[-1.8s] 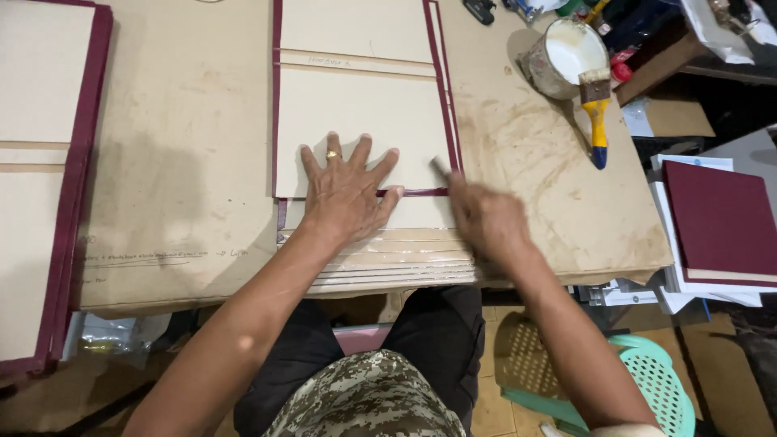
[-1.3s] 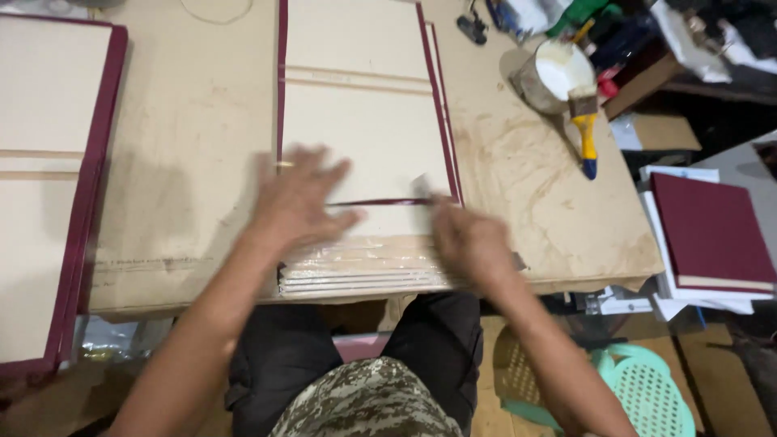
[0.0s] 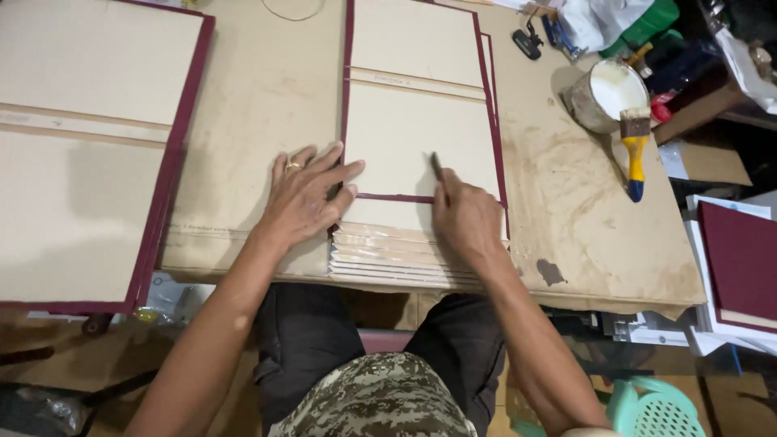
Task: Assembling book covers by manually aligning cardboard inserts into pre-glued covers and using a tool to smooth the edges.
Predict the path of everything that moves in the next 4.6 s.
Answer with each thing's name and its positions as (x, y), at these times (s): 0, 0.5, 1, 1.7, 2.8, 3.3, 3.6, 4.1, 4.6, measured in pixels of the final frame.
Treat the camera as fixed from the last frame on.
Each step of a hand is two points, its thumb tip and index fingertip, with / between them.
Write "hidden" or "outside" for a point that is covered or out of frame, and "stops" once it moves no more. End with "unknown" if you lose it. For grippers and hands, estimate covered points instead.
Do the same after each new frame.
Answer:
maroon book cover with cardboard inserts: (416, 84) (407, 83) (413, 85) (429, 83) (466, 147) (454, 153) (457, 142) (452, 137) (382, 162)
flat brown smoothing tool: (441, 177) (429, 184) (453, 188) (408, 197) (554, 220) stops
left hand: (351, 189)/(364, 165) (338, 194)/(356, 160) (348, 194)/(358, 158) (338, 188)/(351, 158) (335, 89)/(337, 72) (357, 51)/(364, 46) (365, 26)/(367, 11) (366, 45)/(355, 12) (262, 139)/(215, 106)
right hand: (430, 192)/(430, 173) (413, 203)/(418, 186) (445, 201)/(452, 186) (402, 214)/(400, 202) (556, 143)/(565, 134) (440, 88)/(411, 67) (598, 88)/(601, 77) (590, 88)/(595, 73) (399, 255)/(404, 225)

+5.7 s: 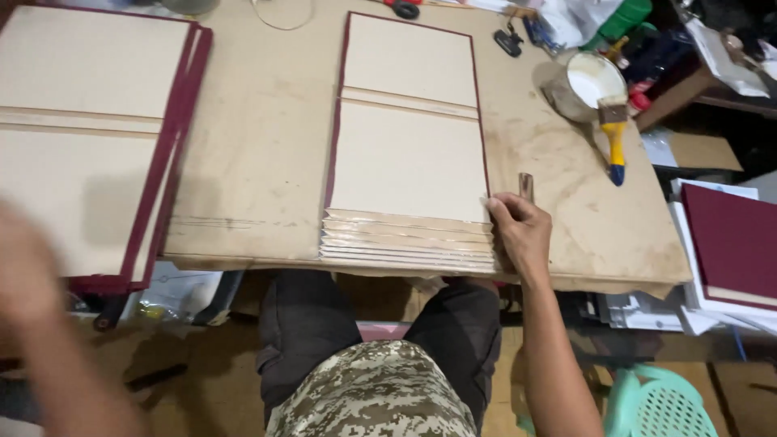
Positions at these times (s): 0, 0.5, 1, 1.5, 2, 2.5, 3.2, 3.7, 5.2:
left hand: (12, 231)/(7, 213) (335, 180)/(337, 172) (341, 190)/(330, 164) (339, 192)/(325, 161) (347, 184)/(328, 153) (350, 186)/(335, 156) (346, 186)/(331, 156) (347, 186)/(330, 157) (319, 181)/(316, 165)
right hand: (493, 198)/(496, 193) (492, 206)/(501, 197) (486, 217)/(483, 211) (446, 220)/(450, 217) (424, 208)/(428, 202) (362, 228)/(368, 226) (433, 238)/(448, 248) (481, 265)/(482, 267) (483, 225)/(480, 225)

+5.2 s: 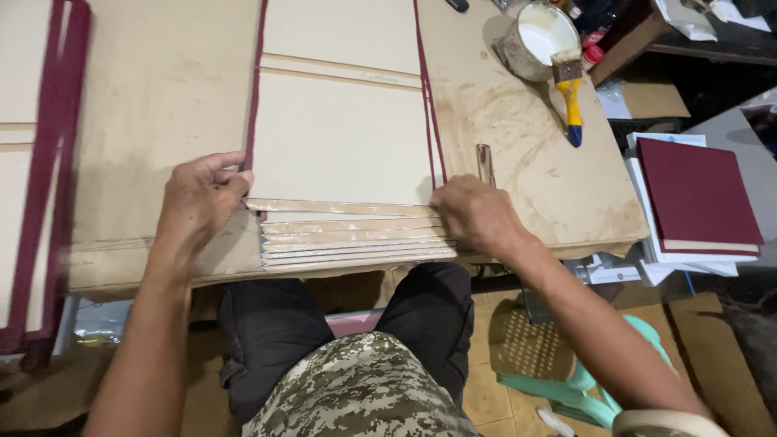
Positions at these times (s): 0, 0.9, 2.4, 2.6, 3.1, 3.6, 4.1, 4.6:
maroon book cover with cardboard inserts: (342, 72) (347, 68) (339, 58) (337, 59) (338, 58) (339, 57) (333, 58) (330, 61)
flat brown smoothing tool: (486, 168) hidden (485, 169) (477, 179) (433, 164) (429, 179) (395, 176) (396, 165)
left hand: (243, 178)/(239, 158) (246, 187)/(239, 204) (389, 189)/(383, 147) (397, 184)/(387, 149) (389, 177)/(388, 150) (368, 183)/(364, 153) (353, 173)/(362, 152) (322, 184)/(331, 155)
right hand: (437, 204)/(434, 205) (450, 147)/(450, 133) (472, 182)/(486, 160) (478, 183)/(474, 170) (433, 178)/(434, 163) (426, 193)/(425, 190) (392, 185)/(396, 182) (393, 179)/(395, 162)

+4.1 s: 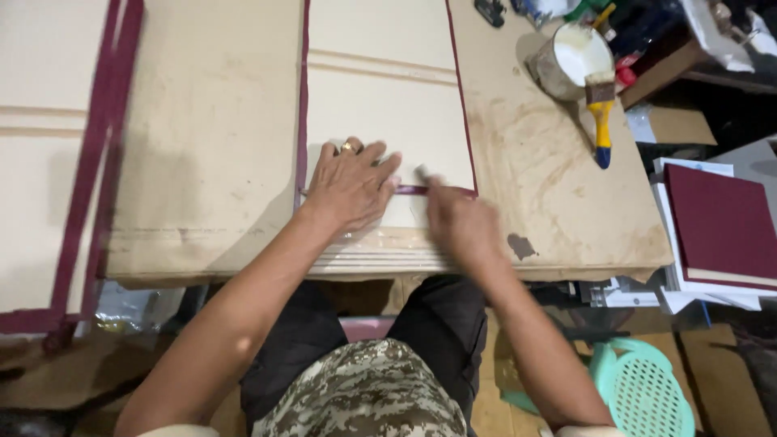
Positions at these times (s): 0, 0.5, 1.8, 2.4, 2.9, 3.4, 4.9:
maroon book cover with cardboard inserts: (381, 68) (379, 71) (375, 72) (373, 71) (378, 73) (378, 70) (397, 143)
flat brown smoothing tool: (431, 186) (434, 175) (314, 200) (314, 187) (518, 195) (308, 184) (517, 205)
left hand: (390, 180)/(398, 160) (360, 189)/(369, 161) (298, 189)/(316, 155) (295, 187)/(313, 152) (302, 181)/(314, 154) (297, 179)/(311, 154) (300, 139)/(302, 104)
right hand: (427, 194)/(430, 192) (430, 189)/(431, 172) (322, 220)/(317, 194) (318, 207)/(318, 179) (514, 201)/(518, 192) (315, 207)/(316, 178) (622, 134)/(584, 136)

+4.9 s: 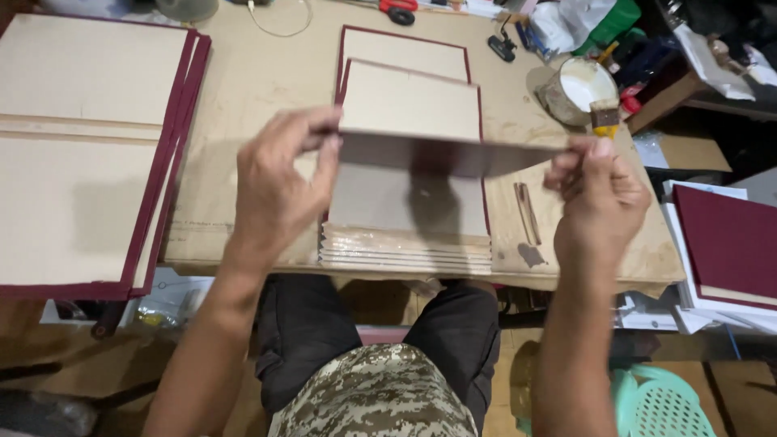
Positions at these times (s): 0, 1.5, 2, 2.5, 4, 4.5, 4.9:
maroon book cover with cardboard inserts: (413, 148) (414, 152) (408, 157) (407, 159) (98, 149) (65, 125) (75, 132)
left hand: (335, 142)/(339, 114) (323, 79)/(323, 42) (331, 77)/(325, 52) (333, 78)/(327, 45) outside outside (130, 197)/(140, 196)
right hand: (602, 143)/(571, 145) (565, 109)/(538, 99) (554, 117)/(534, 148) (554, 117)/(542, 155) (414, 415)/(386, 379) unknown

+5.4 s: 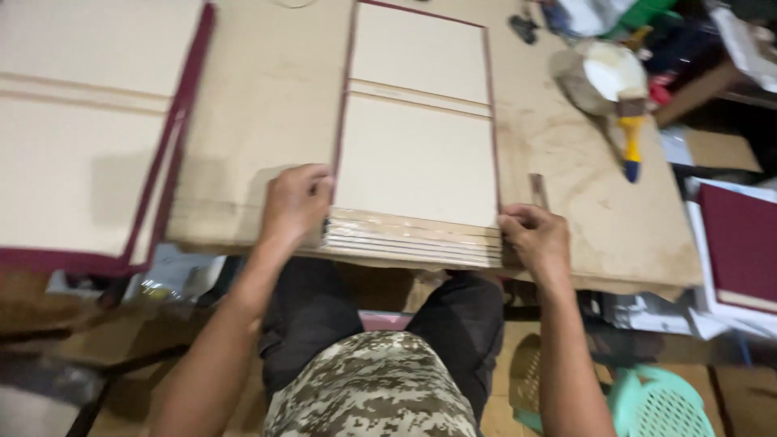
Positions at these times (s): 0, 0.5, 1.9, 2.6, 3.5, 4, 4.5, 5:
maroon book cover with cardboard inserts: (420, 100) (416, 97) (422, 84) (429, 88) (430, 88) stops
left hand: (329, 182)/(334, 182) (334, 175)/(329, 157) (325, 171)/(320, 150) (333, 185)/(345, 189) (353, 187)/(333, 199) (335, 210)/(348, 183) (332, 201)/(342, 185) (319, 195)/(327, 193)
right hand: (502, 219)/(509, 208) (501, 212)/(509, 204) (490, 215)/(486, 218) (499, 178)/(515, 156) (497, 176)/(511, 156) (498, 176)/(511, 157) (499, 170)/(507, 152) (496, 168)/(507, 152)

